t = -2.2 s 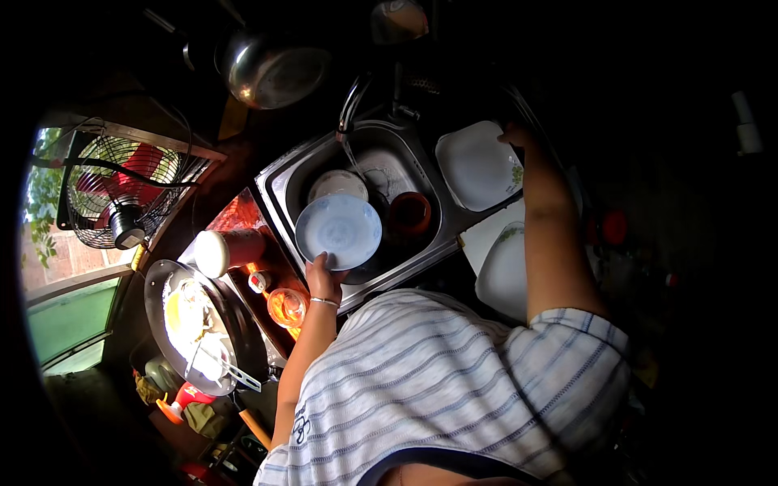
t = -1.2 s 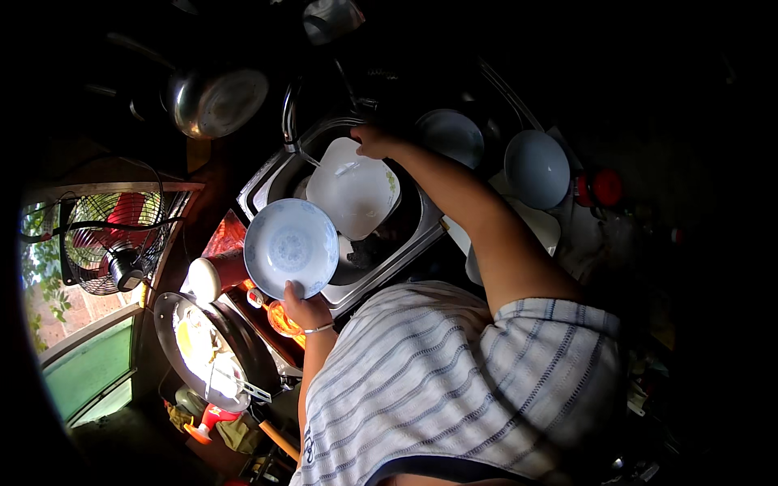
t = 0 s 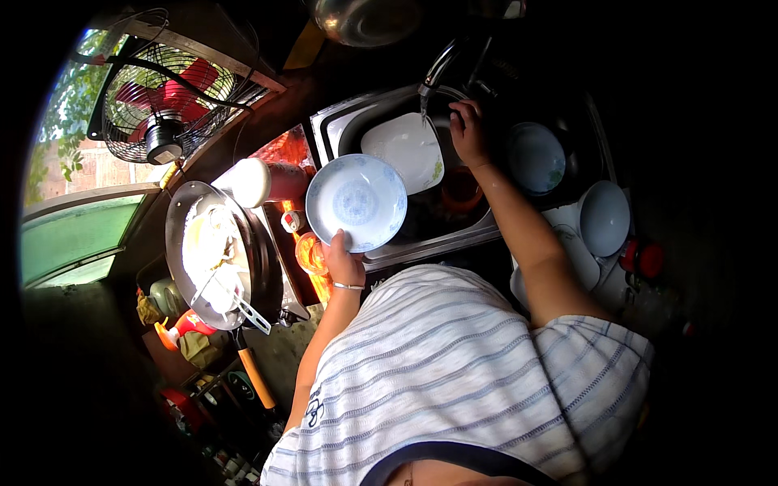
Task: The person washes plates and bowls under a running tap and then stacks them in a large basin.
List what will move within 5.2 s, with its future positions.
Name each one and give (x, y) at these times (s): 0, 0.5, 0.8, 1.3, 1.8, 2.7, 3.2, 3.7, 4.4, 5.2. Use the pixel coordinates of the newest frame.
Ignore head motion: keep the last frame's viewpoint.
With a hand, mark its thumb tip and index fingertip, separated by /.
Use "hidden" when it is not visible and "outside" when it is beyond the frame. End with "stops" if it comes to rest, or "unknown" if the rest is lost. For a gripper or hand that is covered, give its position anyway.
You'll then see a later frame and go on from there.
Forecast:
round blue-patterned plate: (356, 203) (352, 202) (347, 207) (349, 209) (353, 201) (371, 215) (350, 227) (334, 219) (330, 221) (356, 212)
square white plate with green print: (405, 152) (399, 151) (388, 145) (414, 136) (448, 148) (561, 267) (584, 253) stops
square white plate: hidden hidden (387, 163) (387, 163) (387, 163) (387, 163) (402, 153) (386, 171) (410, 141) (523, 353)
left hand: (340, 231)/(336, 220) (336, 231)/(335, 219) (331, 238)/(326, 223) (335, 237)/(331, 225) (339, 228)/(335, 215) (353, 238)/(352, 222) (332, 257)/(330, 240) (321, 252)/(316, 234) (318, 254)/(315, 235) (342, 240)/(341, 223)
right hand: (447, 116)/(451, 104) (428, 184)/(428, 182) (400, 131)/(407, 133) (445, 97)/(437, 92) (468, 124)/(470, 114) (512, 287)/(523, 285) (435, 185)/(430, 178) (411, 174)/(414, 166) (425, 107)/(426, 100) (590, 332)/(590, 317)

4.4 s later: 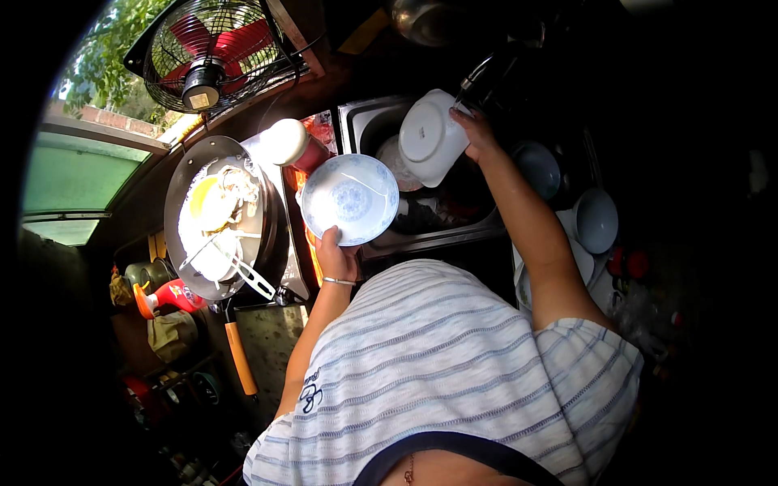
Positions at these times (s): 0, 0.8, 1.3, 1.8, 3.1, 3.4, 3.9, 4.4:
round blue-patterned plate: (349, 199) (376, 191) (367, 212) (406, 177) (400, 162) stops
square white plate: (434, 137) (552, 297) (484, 137) (477, 118) (468, 125) (467, 123) (470, 120) (474, 125)
left hand: (334, 227)/(330, 212) (358, 219)/(357, 205) (348, 241)/(347, 223) (387, 195)/(388, 186) (417, 125)/(432, 123) (419, 115)/(428, 111) (419, 112)/(436, 110) (432, 114)/(444, 109)
right hand: (451, 110)/(451, 106) (598, 299)/(595, 289) (532, 150)/(522, 136) (528, 133)/(517, 122) (518, 149)/(508, 141) (522, 148)/(512, 140) (523, 151)/(514, 141) (528, 156)/(519, 146)

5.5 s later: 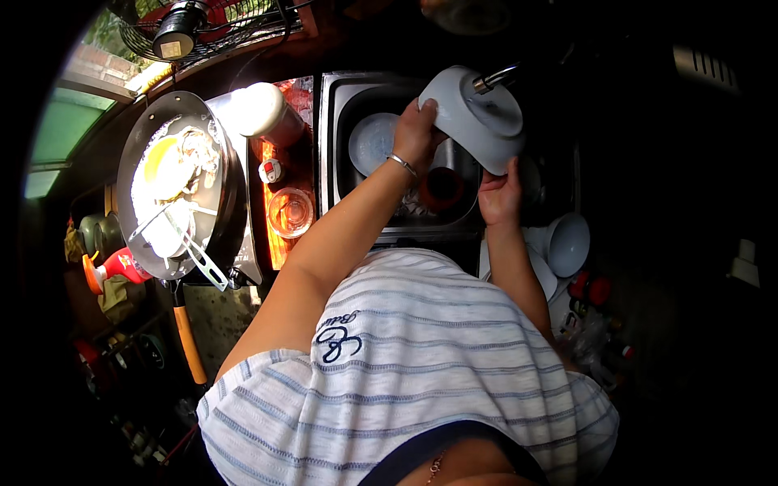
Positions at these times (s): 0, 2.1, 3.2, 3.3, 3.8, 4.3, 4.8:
square white plate: (473, 119) (524, 285) (500, 278) stops
round scalloped plate with green print: (526, 184) (526, 184) (538, 170) (541, 160) (431, 127) (434, 127) (502, 135)
round pale blue plate: hidden hidden (517, 200) (515, 191) (391, 137) (382, 133) (411, 141)
left hand: (426, 96)/(444, 99) (378, 145)/(381, 144) (387, 156)/(391, 156) (393, 156)/(398, 157) (392, 138)/(391, 124) (366, 147)/(360, 122) (388, 156)/(385, 140)
right hand: (517, 158)/(507, 146) (496, 246)/(509, 259) (562, 169)/(569, 165) (567, 160)/(573, 156) (454, 119)/(452, 118) (447, 121)/(434, 111) (533, 135)/(532, 123)

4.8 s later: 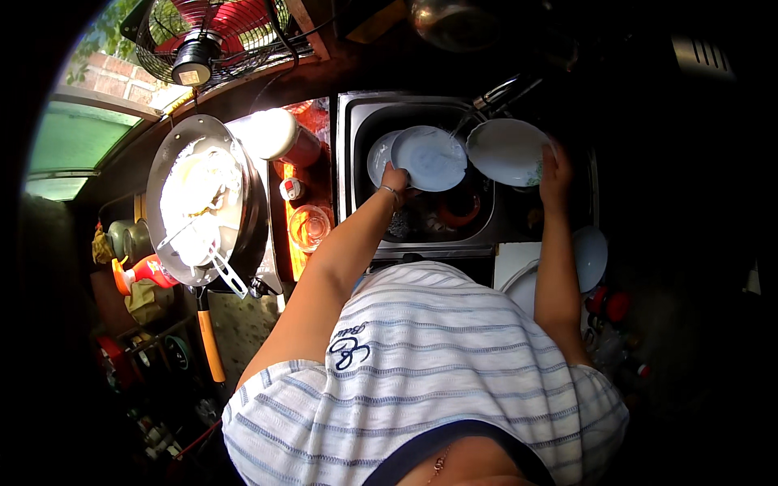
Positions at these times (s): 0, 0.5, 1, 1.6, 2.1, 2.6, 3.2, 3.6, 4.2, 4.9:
round blue-patterned plate: (381, 158) (381, 158) (381, 158) hidden hidden hidden (420, 126) (441, 131) (431, 138) (470, 165)
round scalloped plate with green print: (507, 152) (485, 174) (496, 174) (474, 153) (536, 307) (550, 305) stops
round pale blue plate: (428, 158) (404, 164) (407, 165) (401, 161) (403, 154) (422, 145) (373, 149) (389, 150) (392, 129) (439, 139)
left hand: (406, 174)/(404, 158) (387, 182)/(381, 181) (380, 180)/(383, 179) (377, 171)/(378, 166) (386, 169)/(380, 156) (409, 171)/(410, 160) (360, 176)/(354, 165) (369, 173)/(373, 167) (384, 157)/(389, 158) (418, 154)/(421, 157)
right hand: (544, 149)/(542, 137) (519, 168)/(519, 165) (522, 174)/(523, 158) (485, 154)/(486, 136) (558, 298)/(567, 289) (483, 199)/(491, 188) (442, 130)/(446, 125) (464, 132)/(468, 127) (462, 136)/(458, 142) (484, 154)/(490, 155)

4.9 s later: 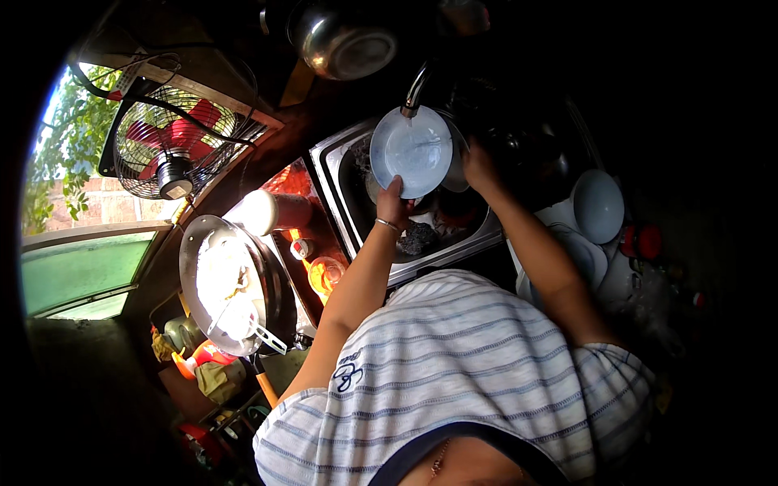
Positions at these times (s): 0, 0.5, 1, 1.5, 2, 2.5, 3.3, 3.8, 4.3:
round blue-patterned plate: (455, 160) (437, 179) (423, 161) hidden hidden hidden hidden hidden hidden
round scalloped plate with green print: (575, 256) (575, 256) (575, 256) (568, 287) (597, 280) (565, 270) (539, 279) stops
round pale blue plate: (411, 152) (404, 170) (425, 196) (523, 265) (512, 259) (535, 284) stops
left hand: (398, 174)/(402, 175) (388, 188)/(394, 180) (422, 189)/(440, 183) (486, 249)/(495, 226) (472, 226)/(478, 210) (544, 236)/(534, 227) (473, 221)/(477, 218) (402, 221)/(407, 218) (543, 253)/(523, 219)
right hand: (458, 147)/(465, 144) (427, 166)/(437, 167) (449, 229)/(468, 189) (596, 281)/(603, 274) (615, 301)/(621, 296) (583, 290)/(590, 287) (499, 130)/(504, 110) (485, 99)/(487, 98) (581, 297)/(595, 298)

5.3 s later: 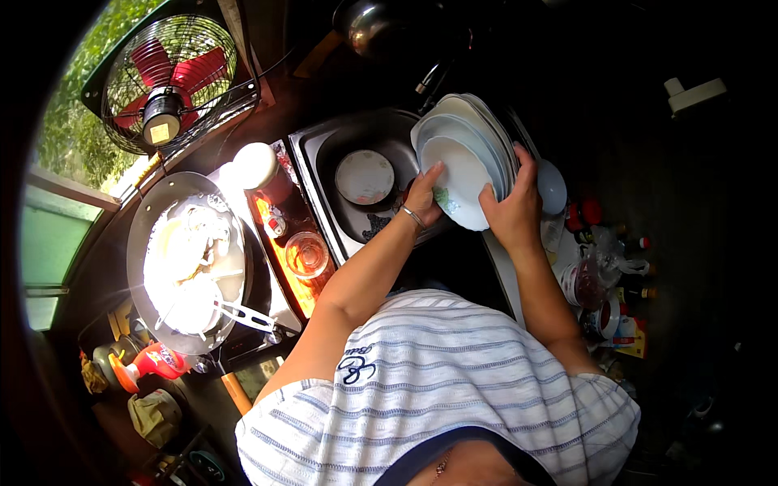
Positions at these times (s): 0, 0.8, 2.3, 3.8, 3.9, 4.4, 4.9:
square white plate: (468, 122) (413, 140) outside outside outside outside outside
round scalloped plate with green print: (458, 182) (421, 189) outside outside outside outside outside
round pale blue plate: (462, 136) (422, 158) outside outside outside outside outside
square white dish with green print: (486, 122) (436, 125) outside outside outside hidden hidden
left hand: (441, 163)/(451, 158) (408, 161)/(436, 150) (241, 468)/(207, 420) outside outside outside outside
right hand: (490, 184)/(518, 147) (434, 201)/(445, 147) outside outside outside outside outside

